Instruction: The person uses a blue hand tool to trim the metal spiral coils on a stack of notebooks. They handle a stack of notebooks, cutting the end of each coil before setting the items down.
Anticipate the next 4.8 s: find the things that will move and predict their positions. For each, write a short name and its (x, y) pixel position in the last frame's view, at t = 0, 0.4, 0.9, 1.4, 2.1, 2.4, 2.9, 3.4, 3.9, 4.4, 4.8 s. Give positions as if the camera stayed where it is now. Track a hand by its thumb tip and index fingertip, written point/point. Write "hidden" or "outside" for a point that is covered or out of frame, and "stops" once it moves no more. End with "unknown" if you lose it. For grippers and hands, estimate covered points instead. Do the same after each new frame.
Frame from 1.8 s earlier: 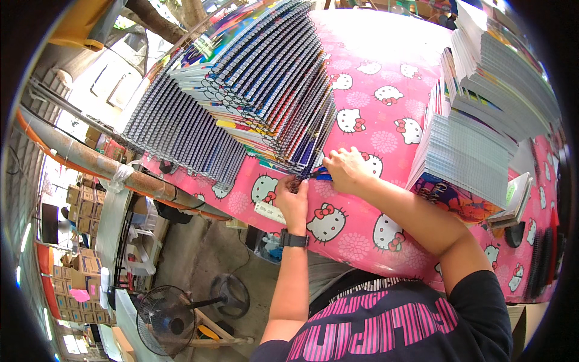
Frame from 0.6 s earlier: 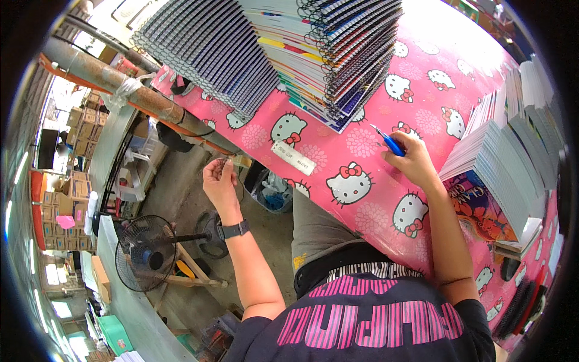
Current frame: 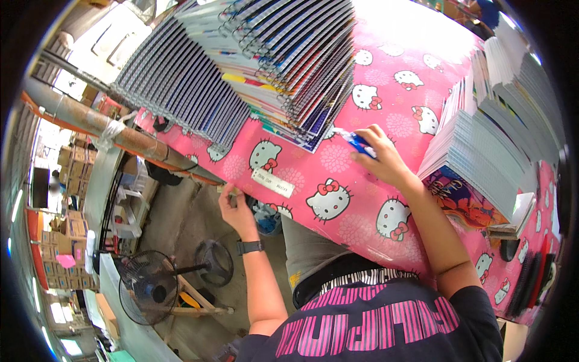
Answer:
blue-handled cutting pliers: (357, 143) (343, 143) (346, 145) (345, 149) (348, 145) (347, 146) (336, 147) (344, 145) (342, 145) (337, 147) (342, 142)
left hand: (242, 191)/(235, 185) (297, 165)/(295, 159) (305, 188)/(308, 166) (309, 184)/(308, 166) (263, 151)/(262, 149) (264, 151)/(263, 148) (264, 152)/(263, 149) (267, 152)/(266, 150) (269, 150)/(267, 148) stops
right hand: (357, 155)/(357, 135) (347, 154)/(343, 131) (347, 155)/(344, 136) (351, 157)/(347, 137) (343, 153)/(342, 144) (343, 154)/(345, 144) (339, 156)/(336, 135) (339, 154)/(342, 144) (340, 157)/(339, 134) (338, 160)/(335, 138) (341, 155)/(341, 132)

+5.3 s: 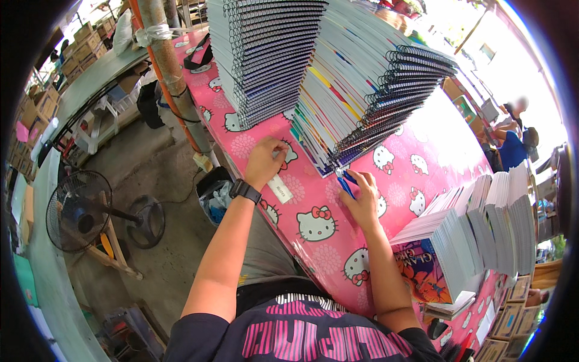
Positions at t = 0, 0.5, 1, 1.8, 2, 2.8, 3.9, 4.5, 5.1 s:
blue-handled cutting pliers: (346, 182) (348, 183) (345, 181) (340, 183) (346, 190) (347, 194) (340, 195) (411, 132) (395, 85)
left hand: (283, 151)/(283, 147) (282, 151)/(282, 146) (282, 152)/(283, 147) (282, 151)/(282, 147) (283, 151)/(283, 147) (283, 150)/(283, 147) (273, 147)/(273, 144) (393, 70)/(369, 28) (380, 55)/(374, 40)
right hand: (341, 190)/(350, 173) (344, 192)/(351, 176) (340, 192)/(348, 174) (338, 193)/(345, 175) (341, 184)/(343, 183) (343, 184)/(344, 189) (340, 206)/(350, 194) (400, 135)/(409, 131) (392, 106)/(405, 98)

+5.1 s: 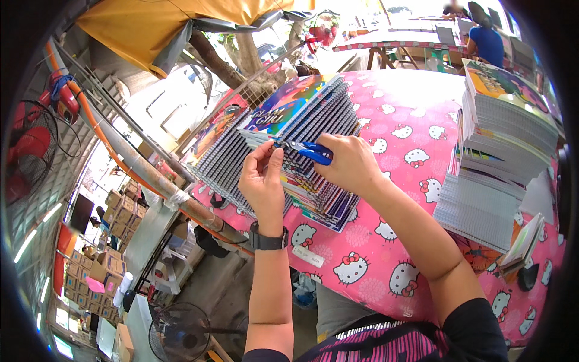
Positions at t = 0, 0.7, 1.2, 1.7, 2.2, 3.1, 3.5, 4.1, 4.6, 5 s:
blue-handled cutting pliers: (310, 150) (310, 157) (316, 160) (319, 166) (350, 176) (325, 165) (324, 168) (330, 173) (329, 179) (333, 178)
left hand: (279, 150)/(271, 143) (278, 153)/(269, 144) (286, 158)/(275, 151) (287, 164)/(275, 157) (257, 194)/(262, 188) (285, 162)/(289, 165) (286, 162)/(291, 168) (282, 163)/(288, 168) (279, 164)/(289, 172) (281, 163)/(289, 173)
right hand: (319, 165)/(325, 150) (322, 170)/(323, 152) (326, 172)/(327, 152) (327, 177)/(330, 159) (347, 188)/(351, 175) (333, 178)/(336, 156) (333, 180)/(338, 165) (336, 181)/(340, 163) (336, 190)/(339, 170) (340, 192)/(342, 174)

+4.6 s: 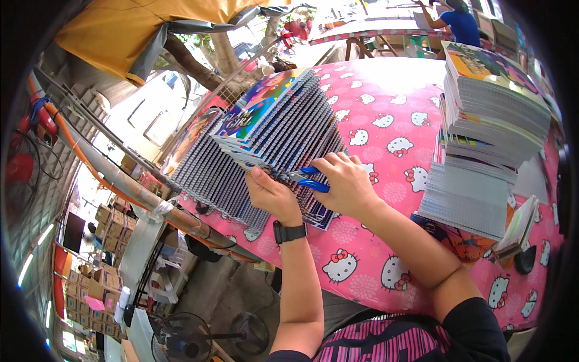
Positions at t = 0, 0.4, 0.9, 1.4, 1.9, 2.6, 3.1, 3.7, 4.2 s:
blue-handled cutting pliers: (308, 178) (312, 176) (313, 182) (314, 184) (316, 185) (345, 196) (363, 210) (339, 201) (321, 190)
bunch of black wire clippings: hidden hidden hidden hidden hidden (268, 202) (249, 268) hidden hidden
left hand: (254, 168)/(265, 174) (255, 166)/(266, 175) (260, 171)/(266, 174) (259, 171)/(266, 175) (258, 172)/(264, 174) (255, 195)/(263, 188) (236, 268)/(240, 259) (279, 230)/(271, 223) (297, 195)/(287, 189)
right hand: (317, 189)/(318, 168) (321, 190)/(322, 171) (322, 193)/(322, 176) (323, 195)/(324, 177) (329, 194)/(326, 174) (343, 210)/(346, 196) (358, 222)/(361, 214) (337, 211)/(339, 196) (330, 200)/(328, 182)

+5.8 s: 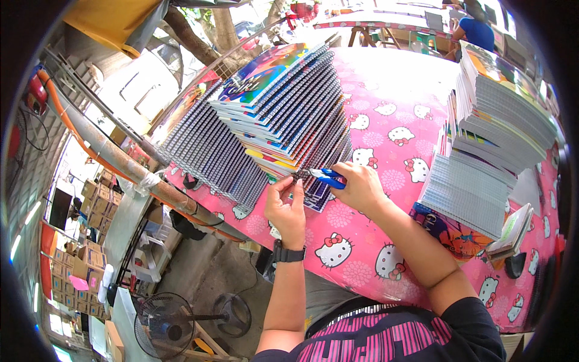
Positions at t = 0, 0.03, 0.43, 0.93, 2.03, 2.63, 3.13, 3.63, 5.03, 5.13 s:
blue-handled cutting pliers: (327, 176) (329, 177) (325, 179) (324, 183) (329, 187) (333, 189) (326, 191) (327, 192) (327, 197) (327, 198)
bunch of black wire clippings: hidden hidden hidden hidden (284, 200) (279, 201) (294, 199) (294, 204) (300, 204) (300, 204)
left hand: (299, 183)/(290, 179) (298, 184)/(290, 180) (299, 185)/(291, 182) (301, 188)/(290, 187) (298, 190)/(286, 190) (270, 192)/(272, 192) (305, 192)/(294, 191) (305, 196)/(298, 198) (308, 201)/(301, 197) (309, 201)/(302, 198)
right hand: (333, 193)/(334, 174) (334, 192)/(335, 173) (332, 191)/(332, 172) (331, 194)/(332, 177) (335, 198)/(337, 181) (338, 200)/(338, 182) (334, 203)/(337, 187) (337, 205)/(338, 184) (338, 208)/(339, 194) (338, 210)/(340, 196)

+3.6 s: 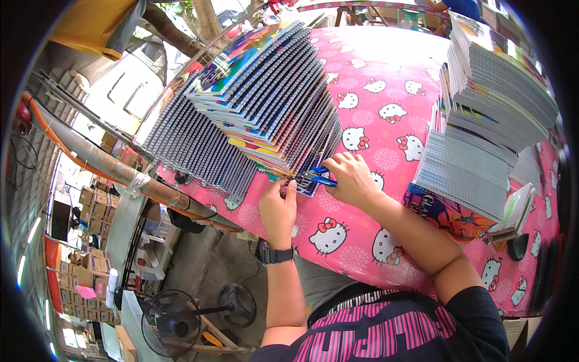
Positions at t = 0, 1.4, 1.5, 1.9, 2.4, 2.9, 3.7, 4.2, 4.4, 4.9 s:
blue-handled cutting pliers: (318, 176) (318, 181) (319, 182) (322, 180) (348, 176) (353, 177) (268, 104) (268, 116) (262, 119) (278, 129)
bunch of black wire clippings: (284, 190) (290, 190) (291, 190) (293, 192) (233, 227) hidden hidden hidden hidden hidden
left hand: (294, 181)/(288, 184) (299, 186)/(292, 183) (299, 186)/(292, 184) (302, 186)/(296, 186) (241, 218)/(239, 219) (248, 243)/(241, 244) (209, 76)/(213, 85) (203, 79)/(213, 90) stops
right hand: (328, 189)/(328, 167) (330, 191)/(330, 176) (330, 193)/(331, 178) (335, 189)/(335, 175) (348, 186)/(349, 173) (348, 190)/(350, 175) (278, 126)/(274, 89) (275, 127)/(270, 114) (270, 127)/(268, 123) (273, 127)/(269, 129)

